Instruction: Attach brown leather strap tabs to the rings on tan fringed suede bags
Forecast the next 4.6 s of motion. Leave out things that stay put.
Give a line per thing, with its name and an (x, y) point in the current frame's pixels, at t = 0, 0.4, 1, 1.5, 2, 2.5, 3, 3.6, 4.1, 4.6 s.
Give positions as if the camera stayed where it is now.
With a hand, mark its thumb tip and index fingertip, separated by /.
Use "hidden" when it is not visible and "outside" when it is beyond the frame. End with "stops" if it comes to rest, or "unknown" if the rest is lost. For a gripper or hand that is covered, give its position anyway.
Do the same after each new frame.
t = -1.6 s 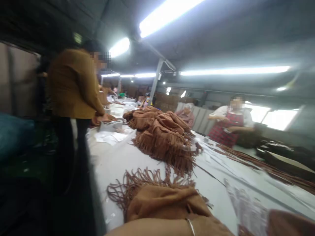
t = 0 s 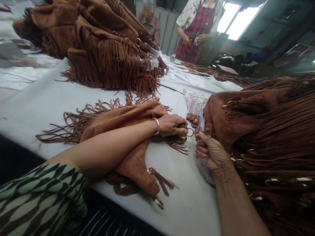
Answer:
plastic-wrapped brown leather strap: (205, 165) (201, 160) (207, 158) (211, 156) (213, 154) (207, 152) (205, 153) (207, 156) (212, 156) (215, 154)
left hand: (187, 131)/(185, 129) (189, 124)/(183, 127) (188, 130)/(187, 126) (188, 127)/(183, 126) (185, 128)/(192, 115) (185, 124)/(188, 113) (186, 121)/(191, 113) (186, 123)/(188, 116) (186, 127)/(186, 123) (186, 129)/(187, 122)
right hand: (198, 133)/(196, 136) (195, 131)/(193, 131) (187, 124)/(192, 130) (187, 127)/(193, 132) (204, 116)/(193, 126) (198, 124)/(188, 133) (200, 125)/(189, 132) (198, 122)/(198, 129) (195, 118)/(196, 124) (194, 118)/(194, 122)

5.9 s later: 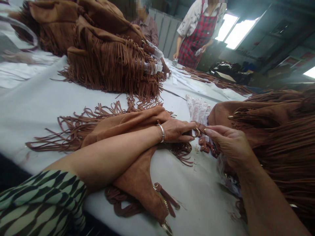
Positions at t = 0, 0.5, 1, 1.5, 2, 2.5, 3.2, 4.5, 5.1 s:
plastic-wrapped brown leather strap: (225, 172) (223, 170) (224, 170) (225, 170) (226, 174) (229, 180) (230, 176) (232, 178) (232, 174)
left hand: (192, 138)/(198, 130) (192, 138)/(199, 130) (192, 140)/(194, 132) (192, 143)/(193, 135) (192, 143)/(195, 135) (191, 142)/(195, 134) (192, 146)/(192, 139) (191, 143)/(194, 137) (190, 146)/(194, 137)
right hand: (203, 130)/(203, 128) (202, 131)/(203, 129) (202, 132)/(200, 128) (201, 136)/(201, 137) (205, 135)/(204, 141) (203, 140)/(201, 133) (203, 134)/(206, 149) (205, 133)/(206, 146) (200, 137)/(205, 151)

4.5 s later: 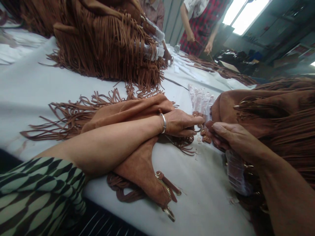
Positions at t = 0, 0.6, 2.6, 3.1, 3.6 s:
tan fringed suede bag: (130, 134) (131, 134) hidden hidden (46, 184)
plastic-wrapped brown leather strap: (236, 167) (237, 163) hidden hidden (237, 198)
right hand: (211, 122)/(209, 136) (204, 127)/(209, 141) unknown

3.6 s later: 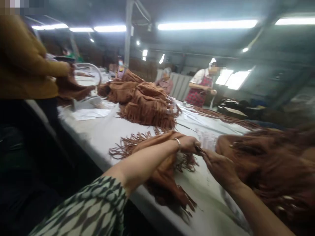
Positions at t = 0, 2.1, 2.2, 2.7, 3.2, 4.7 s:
tan fringed suede bag: (155, 161) (165, 168) (165, 168) (165, 168) (165, 168) (160, 155)
plastic-wrapped brown leather strap: (227, 195) (213, 194) (212, 196) (213, 191) (214, 187) (216, 189)
left hand: (200, 150)/(196, 147) outside/(217, 232) outside/(218, 227) (216, 204)/(219, 224) (194, 194)/(194, 199) (191, 193)/(187, 179)
right hand: (200, 152)/(200, 150) (207, 189)/(205, 184) (210, 186)/(208, 179) (225, 210)/(216, 197) (204, 197)/(202, 198) (202, 187)/(206, 192)

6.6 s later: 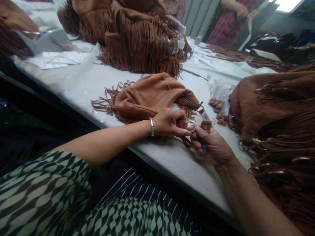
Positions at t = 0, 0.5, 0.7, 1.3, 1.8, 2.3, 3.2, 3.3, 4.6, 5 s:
tan fringed suede bag: (149, 100) (149, 100) (150, 99) (149, 100) (150, 99) (149, 100) (154, 100) stops
plastic-wrapped brown leather strap: (207, 132) (209, 130) (212, 128) (207, 127) (213, 127) (213, 125) (217, 125) (218, 125) (216, 119) (219, 122)
left hand: (190, 133)/(183, 125) (190, 134)/(192, 120) (192, 130)/(193, 116) (190, 128)/(193, 118) (189, 128)/(193, 120) (189, 129)/(195, 117) (194, 130)/(198, 123) (195, 131)/(198, 124) (195, 131)/(194, 126) (195, 134)/(193, 128)
right hand: (194, 124)/(192, 127) (191, 121)/(194, 126) (193, 129)/(194, 129) (192, 117)/(193, 123) (193, 126)/(193, 130) (190, 123)/(191, 125) (196, 125)/(196, 129) (197, 126)/(197, 130) (196, 127)/(199, 135) (195, 135)/(201, 140)

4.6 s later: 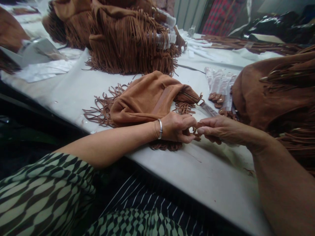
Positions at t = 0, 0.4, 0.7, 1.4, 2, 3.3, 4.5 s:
plastic-wrapped brown leather strap: (218, 119) (222, 123) (223, 128) (222, 130) (220, 120) (229, 117) (227, 116)
left hand: (195, 134)/(193, 128) (195, 138)/(193, 131) (194, 140)/(198, 129) (196, 134)/(189, 125) (194, 129)/(186, 122) (197, 138)/(185, 135) (197, 145)/(184, 138)
right hand: (196, 130)/(200, 138) (195, 139)/(203, 144) (198, 141)/(207, 147) (194, 137)/(202, 145) (195, 127)/(202, 136) (203, 131)/(206, 129) (213, 135)/(205, 136)

